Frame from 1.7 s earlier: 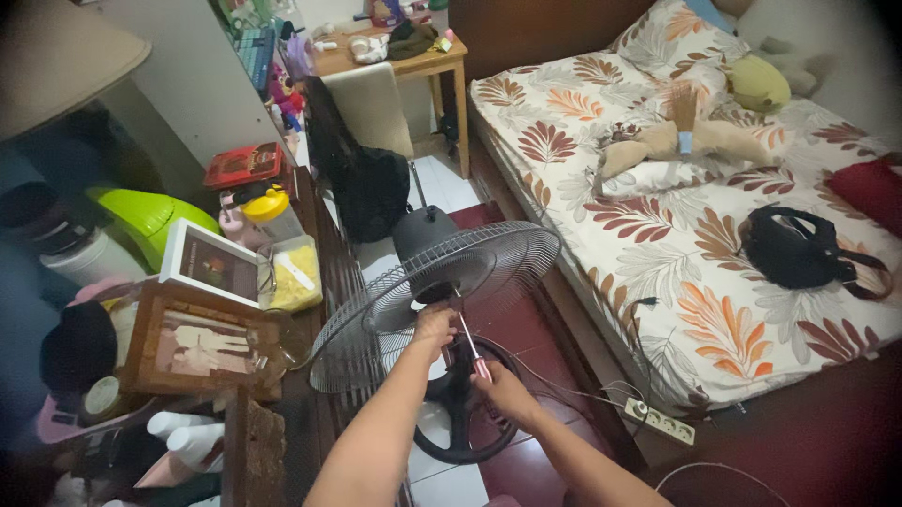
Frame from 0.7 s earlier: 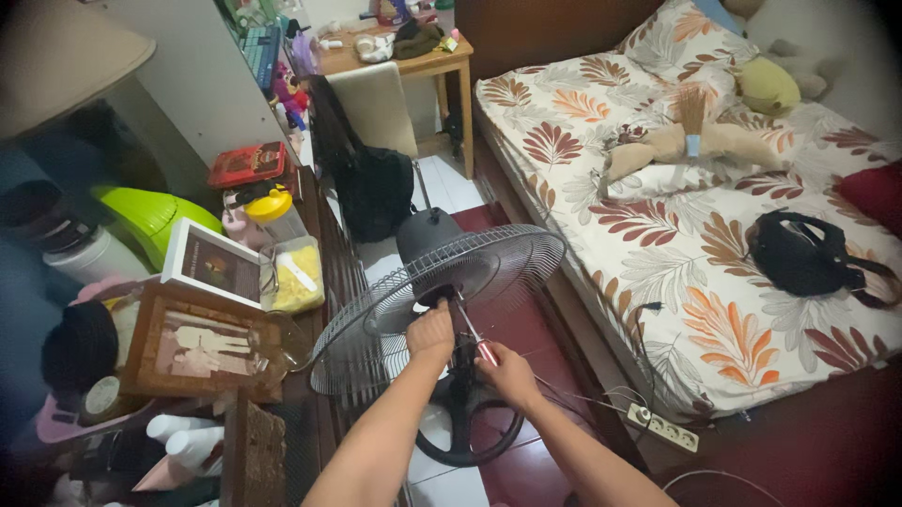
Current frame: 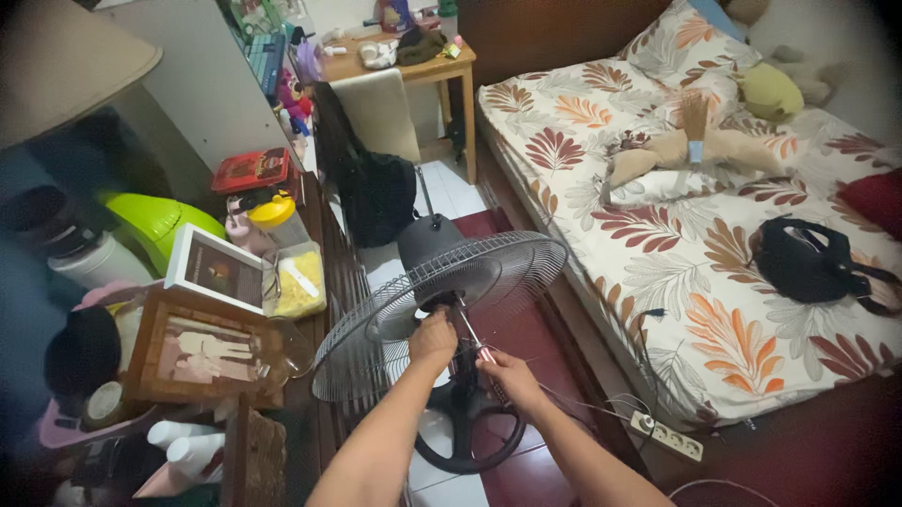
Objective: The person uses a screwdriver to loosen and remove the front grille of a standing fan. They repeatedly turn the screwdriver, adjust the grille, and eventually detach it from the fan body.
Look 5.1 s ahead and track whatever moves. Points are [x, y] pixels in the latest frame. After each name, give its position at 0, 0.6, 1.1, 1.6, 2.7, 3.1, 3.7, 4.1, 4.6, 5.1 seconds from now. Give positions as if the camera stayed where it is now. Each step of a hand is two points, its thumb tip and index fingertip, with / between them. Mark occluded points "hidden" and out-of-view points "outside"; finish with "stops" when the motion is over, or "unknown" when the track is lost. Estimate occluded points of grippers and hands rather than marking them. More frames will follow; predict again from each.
left hand: [449, 323]/[445, 309] [438, 328]/[432, 324] [432, 324]/[428, 322] [427, 330]/[426, 334] [425, 326]/[425, 328] [422, 326]/[422, 326] [424, 323]/[424, 326] stops
right hand: [479, 363]/[475, 363] [479, 357]/[489, 357] [483, 351]/[482, 367] [486, 352]/[482, 366] [473, 355]/[482, 353] [471, 348]/[474, 354] [463, 346]/[472, 340] [469, 336]/[469, 332] [466, 342]/[458, 343] [473, 337]/[470, 335]

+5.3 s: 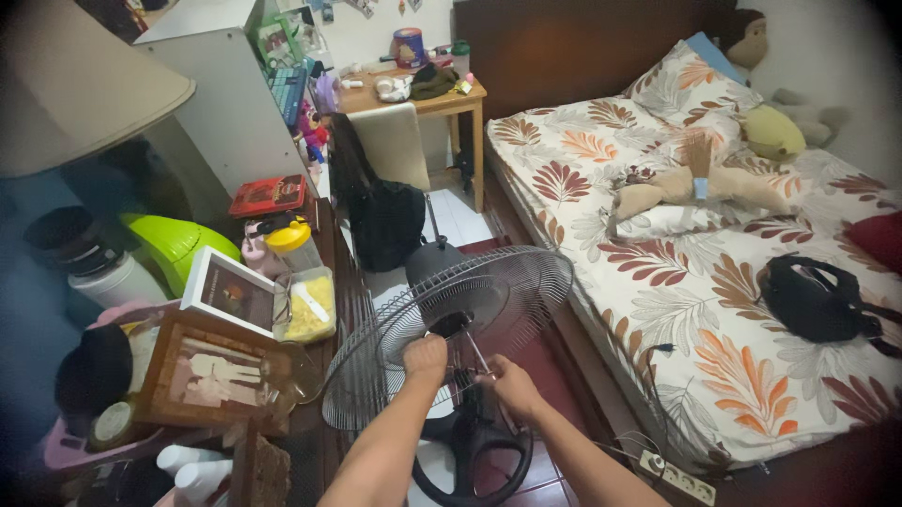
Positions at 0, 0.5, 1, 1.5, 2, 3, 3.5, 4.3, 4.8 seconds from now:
round wire fan grille: [448, 327] [452, 332] [456, 339] [460, 341] [475, 337] [520, 333] [516, 334] [527, 338] [544, 357]
red-handled screwdriver: [488, 370] [495, 377] [496, 385] [502, 394] [522, 398] [603, 397] [600, 391] [628, 393] [649, 402]
left hand: [434, 343]/[433, 347] [439, 355]/[439, 356] [442, 359]/[440, 362] [442, 356]/[440, 360] [451, 356]/[450, 354] [504, 354]/[497, 357] [511, 356]/[499, 364] [531, 370]/[519, 378] [553, 390]/[540, 398]
right hand: [479, 380]/[486, 369] [485, 382]/[491, 368] [488, 396]/[493, 384] [490, 401]/[491, 386] [508, 400]/[504, 390] [586, 392]/[576, 389] [586, 389]/[575, 386] [610, 388]/[602, 393] [640, 402]/[622, 395]

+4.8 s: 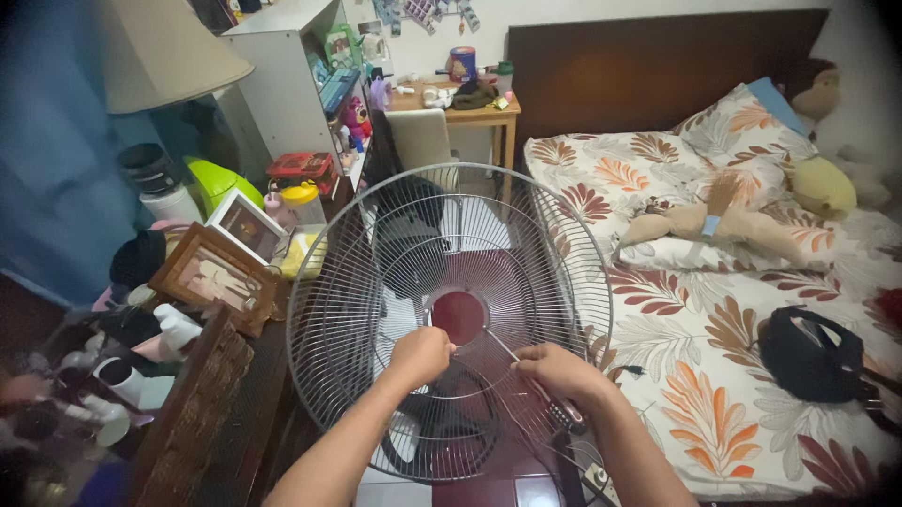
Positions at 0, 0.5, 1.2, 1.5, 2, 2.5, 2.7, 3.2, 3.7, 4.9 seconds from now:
round wire fan grille: [455, 318] [458, 339] [469, 365] [475, 372] [477, 384] [471, 384] [468, 385] [452, 377] [438, 382] [388, 388]
red-handled screwdriver: [530, 373] [540, 385] [495, 359] [492, 375] [496, 390] [488, 389] [487, 377] [417, 346] [261, 369] [266, 415]
left hand: [454, 347]/[444, 354] [456, 367]/[446, 375] [464, 399]/[456, 399] [465, 407]/[454, 407] [467, 420]/[455, 416] [457, 420]/[447, 417] [457, 417]/[443, 415] [450, 412]/[439, 398] [438, 421]/[435, 389] [400, 435]/[399, 406]
right hand: [518, 368]/[512, 365] [527, 384]/[525, 384] [501, 379]/[491, 367] [499, 388]/[497, 381] [507, 407]/[506, 399] [503, 403]/[500, 393] [496, 391]/[495, 393] [408, 365]/[409, 361] [231, 377]/[234, 376] [253, 395]/[250, 406]

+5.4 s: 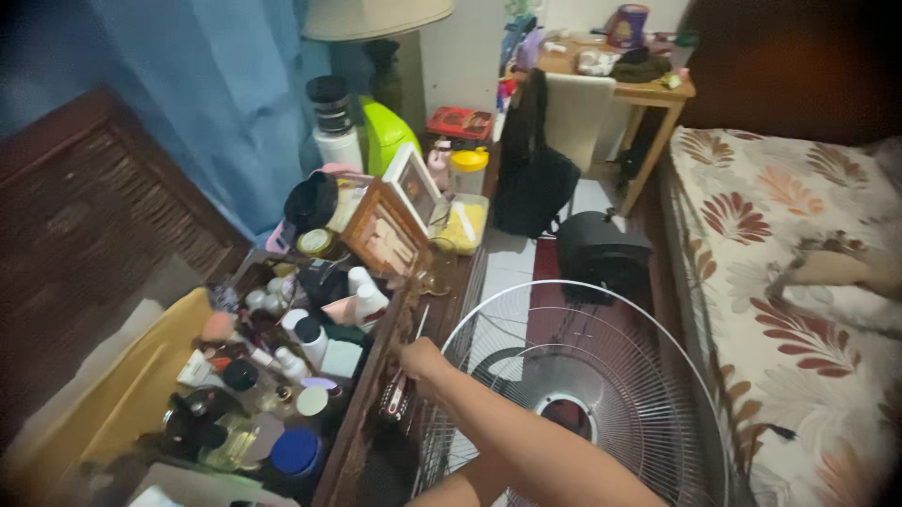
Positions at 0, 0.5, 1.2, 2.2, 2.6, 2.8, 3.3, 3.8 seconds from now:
round wire fan grille: [567, 417] [587, 432] [627, 447] [687, 433] [714, 443] [719, 436] [714, 353] [665, 319]
red-handled screwdriver: [407, 366] [627, 335] [729, 318] [743, 306] [753, 310] [776, 310] [776, 362] [678, 364]
left hand: [587, 473]/[576, 438] [578, 480]/[553, 460] [620, 504]/[591, 478] [637, 406]/[631, 380] [680, 332]/[679, 312] [686, 323]/[692, 313] [650, 272]/[659, 256] [601, 244]/[614, 225]
right hand: [390, 347]/[389, 362] [614, 357]/[620, 342] [726, 340]/[735, 324] [740, 327]/[755, 321] [747, 338]/[764, 329] [769, 336]/[776, 318] [756, 367]/[752, 356] [668, 375]/[665, 370]

